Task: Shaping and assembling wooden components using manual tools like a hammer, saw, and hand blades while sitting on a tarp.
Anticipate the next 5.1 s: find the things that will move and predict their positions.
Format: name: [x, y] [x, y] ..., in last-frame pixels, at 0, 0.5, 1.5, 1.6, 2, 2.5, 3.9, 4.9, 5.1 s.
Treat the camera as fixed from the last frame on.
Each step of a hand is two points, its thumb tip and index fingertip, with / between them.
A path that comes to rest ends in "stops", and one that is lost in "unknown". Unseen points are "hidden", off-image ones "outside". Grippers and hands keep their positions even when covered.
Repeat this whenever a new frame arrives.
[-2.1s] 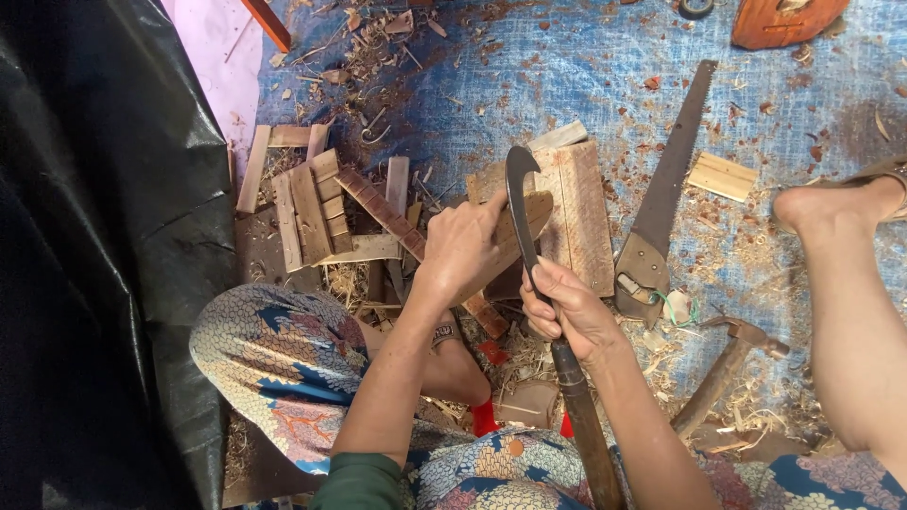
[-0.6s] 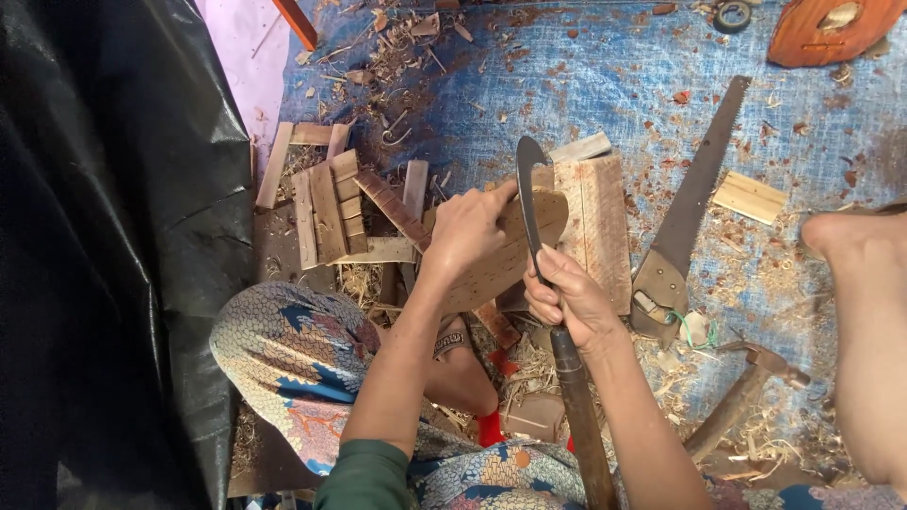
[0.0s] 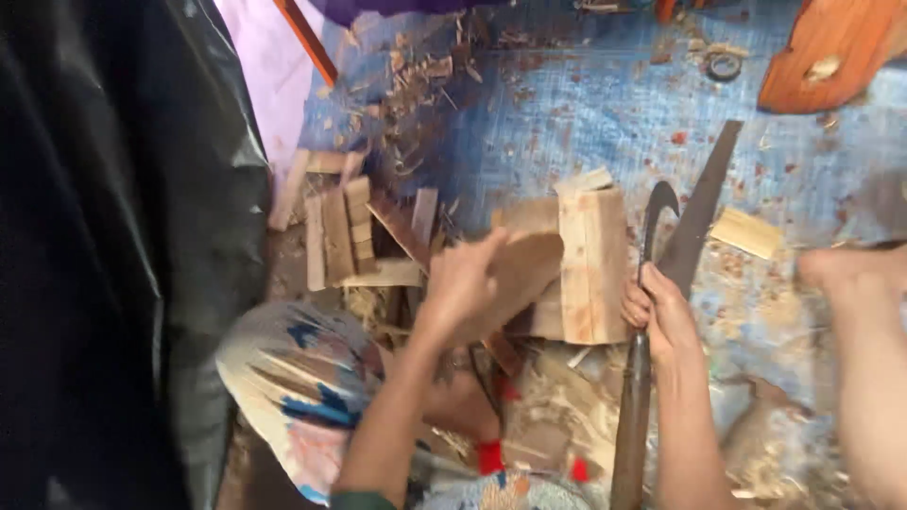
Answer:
long-handled hooked machete: [639, 350] [580, 384] [591, 396] [589, 399] [592, 404] [601, 398] [589, 395] [592, 397] [594, 402]
round wooden disc: [505, 283] [516, 281] [523, 290] stops
left hand: [489, 279]/[507, 237] [509, 266]/[526, 245] [516, 282]/[548, 252] [513, 279]/[543, 250] [511, 281]/[554, 251] [512, 289]/[557, 261] [509, 282]/[549, 247] [520, 280]/[554, 244] [520, 281]/[555, 244]
right hand: [644, 263]/[633, 276] [562, 297]/[552, 312] [573, 311]/[562, 328] [570, 313]/[559, 332] [576, 318]/[565, 335] [584, 306]/[574, 322] [573, 307]/[564, 326] [573, 312]/[565, 328] [576, 315]/[566, 332]

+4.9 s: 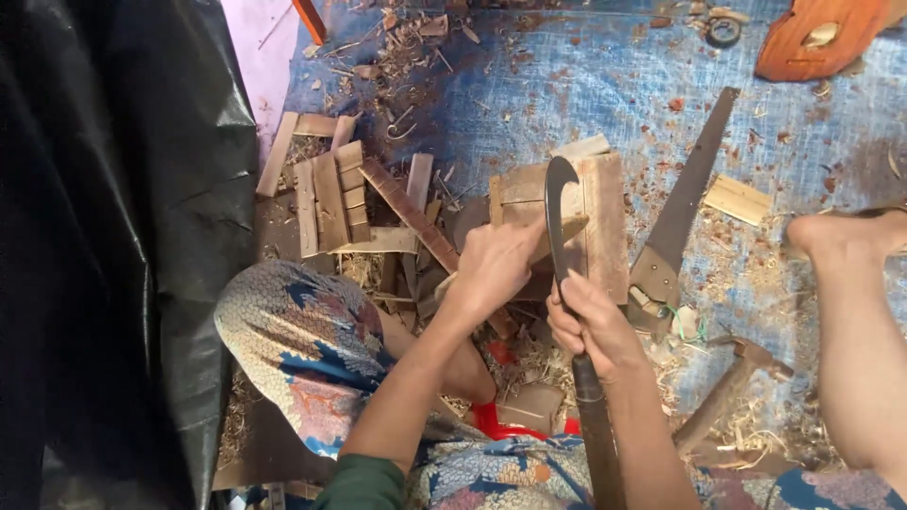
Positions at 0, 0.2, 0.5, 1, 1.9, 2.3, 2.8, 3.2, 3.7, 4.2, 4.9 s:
left hand: [513, 249]/[548, 212] [513, 250]/[550, 213] [511, 252]/[546, 219] [508, 253]/[543, 224] [513, 254]/[553, 220] [510, 253]/[550, 217] [510, 255]/[560, 219] [517, 265]/[552, 236] [510, 257]/[545, 229] [512, 266]/[556, 230] [512, 261]/[559, 228]
right hand: [566, 280]/[557, 296] [569, 283]/[558, 300] [568, 285]/[557, 304] [567, 285]/[558, 304] [574, 279]/[564, 296] [570, 285]/[562, 304] [579, 270]/[577, 284] [577, 285]/[570, 303] [568, 288]/[560, 306] [573, 290]/[565, 307] [578, 291]/[568, 306]

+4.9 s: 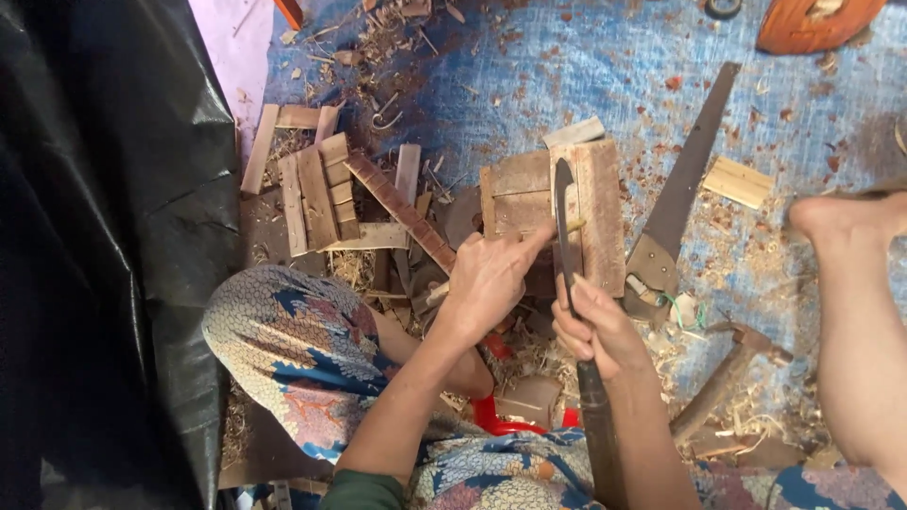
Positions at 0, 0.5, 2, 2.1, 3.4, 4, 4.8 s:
long-handled hooked machete: [587, 368] [592, 380] [586, 396] [586, 387] [596, 365] [597, 363] [582, 370]
right hand: [574, 286]/[565, 301] [579, 291]/[570, 311] [590, 277]/[579, 296] [595, 277]/[586, 295] [587, 275]/[577, 297] [590, 274]/[577, 294] [567, 281]/[555, 303]

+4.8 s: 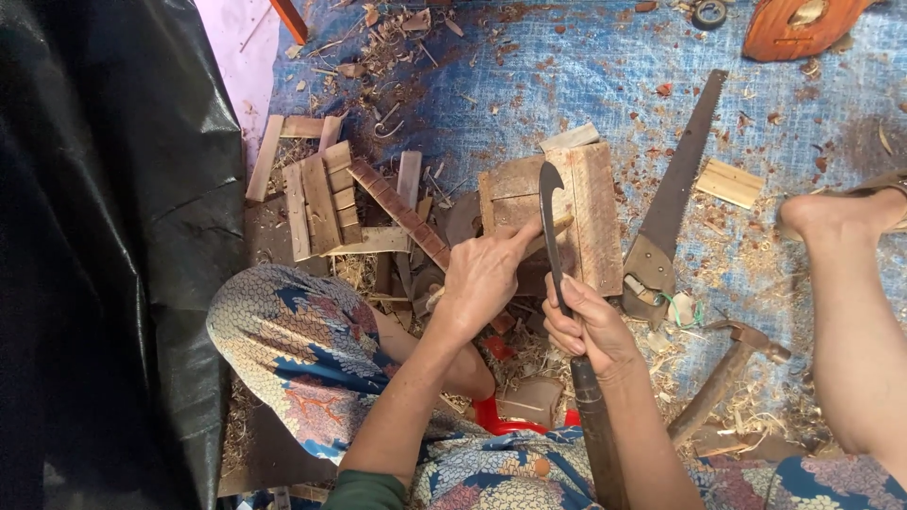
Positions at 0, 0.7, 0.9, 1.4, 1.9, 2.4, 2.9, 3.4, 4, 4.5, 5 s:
long-handled hooked machete: [581, 364] [582, 368] [581, 359] [624, 343] [575, 371] [594, 335] [576, 371] [589, 369] [593, 360] [649, 360] [644, 364]
round wooden disc: [503, 259] [503, 261] [505, 258] [504, 256] [502, 257] [501, 270] [504, 255] [502, 255] [507, 245] [545, 286] [539, 276]
left hand: [498, 260]/[543, 217] [495, 259]/[545, 213] [496, 255]/[545, 211] [494, 256]/[541, 213] [490, 257]/[534, 215] [501, 265]/[554, 233] [492, 254]/[534, 214] [491, 257]/[532, 218] [499, 237]/[525, 214] [519, 249]/[534, 204] [518, 254]/[532, 214]
right hand: [565, 276]/[554, 298] [566, 280]/[558, 303] [566, 271]/[556, 294] [633, 254]/[616, 270] [558, 284]/[548, 307] [586, 246]/[574, 261] [559, 285]/[550, 308] [578, 282]/[570, 304] [576, 269]/[566, 288] [662, 268]/[648, 286] [655, 269]/[643, 289]

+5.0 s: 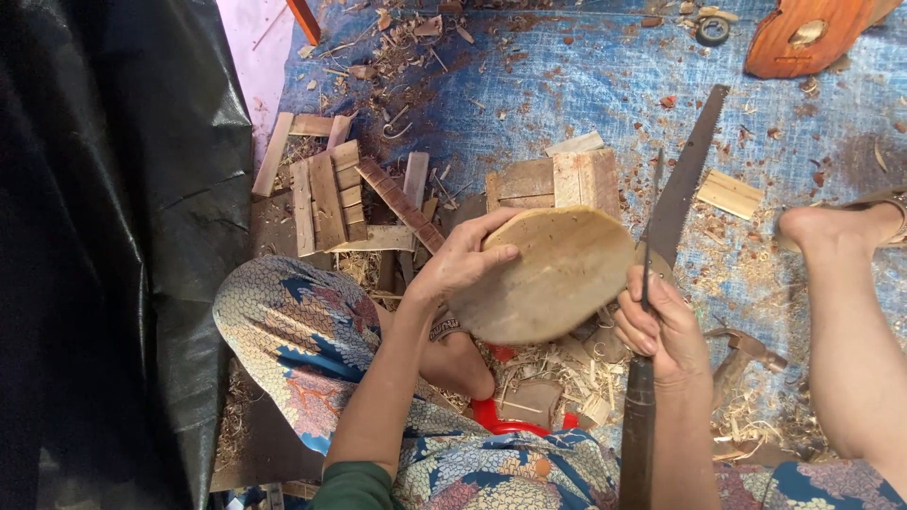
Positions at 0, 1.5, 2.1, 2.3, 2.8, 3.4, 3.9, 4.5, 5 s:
long-handled hooked machete: [641, 366] [602, 371] [599, 369] [602, 369] [602, 369] [602, 367] [604, 365] [592, 380] [587, 383]
round wooden disc: [540, 275] [530, 254] [538, 251] [540, 251] [542, 256] [528, 251] [518, 254] [538, 257] [533, 250]
left hand: [520, 252]/[535, 214] [544, 239]/[522, 238] [544, 242]/[529, 243] [542, 246]/[529, 244] [545, 251]/[532, 244] [528, 243]/[536, 219] [512, 243]/[527, 210] [551, 259]/[554, 264] [537, 255]/[539, 266]
right hand: [653, 273]/[641, 291] [595, 282]/[582, 302] [591, 280]/[577, 301] [595, 281]/[581, 301] [594, 282]/[582, 300] [595, 281]/[581, 302] [598, 278]/[584, 299] [572, 295]/[559, 317] [565, 298]/[550, 319]

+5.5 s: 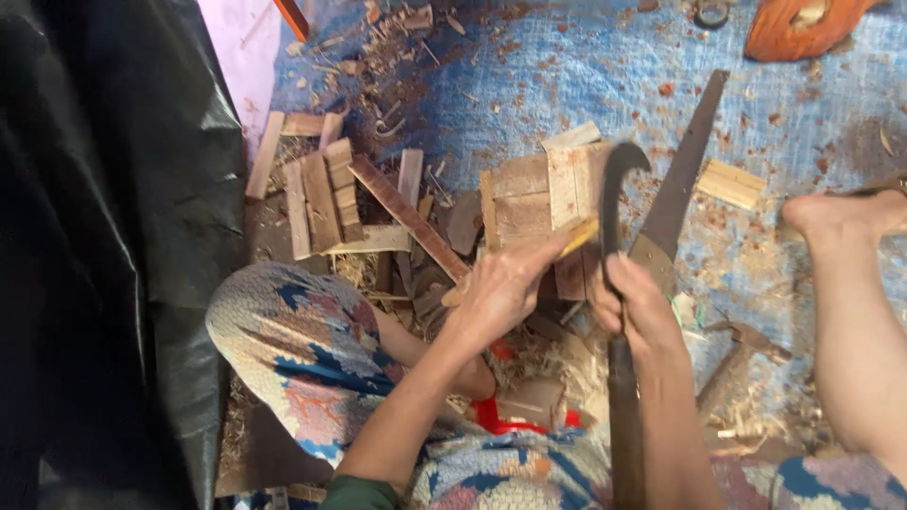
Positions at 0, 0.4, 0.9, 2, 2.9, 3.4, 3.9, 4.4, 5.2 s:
long-handled hooked machete: [619, 348] [590, 383] [606, 377] [652, 353] [601, 418] [611, 405] [621, 373] [614, 395] [594, 359]
round wooden disc: [523, 262] [530, 251] [527, 254] [523, 264] [535, 263] [541, 277] [544, 272] [533, 259] [530, 249]
left hand: [542, 257]/[573, 244] [541, 261]/[546, 266] [534, 252]/[569, 235] [528, 268]/[564, 248] [551, 282]/[570, 273] [555, 287]/[593, 259] [567, 285]/[588, 271] [543, 258]/[575, 236] [538, 248]/[561, 238]
right hand: [614, 259]/[602, 278] [572, 302]/[560, 324] [593, 293]/[580, 313] [663, 267]/[647, 282] [587, 334]/[575, 356] [601, 315]/[587, 334] [612, 281]/[600, 287] [606, 300]/[592, 322] [577, 265]/[564, 284]

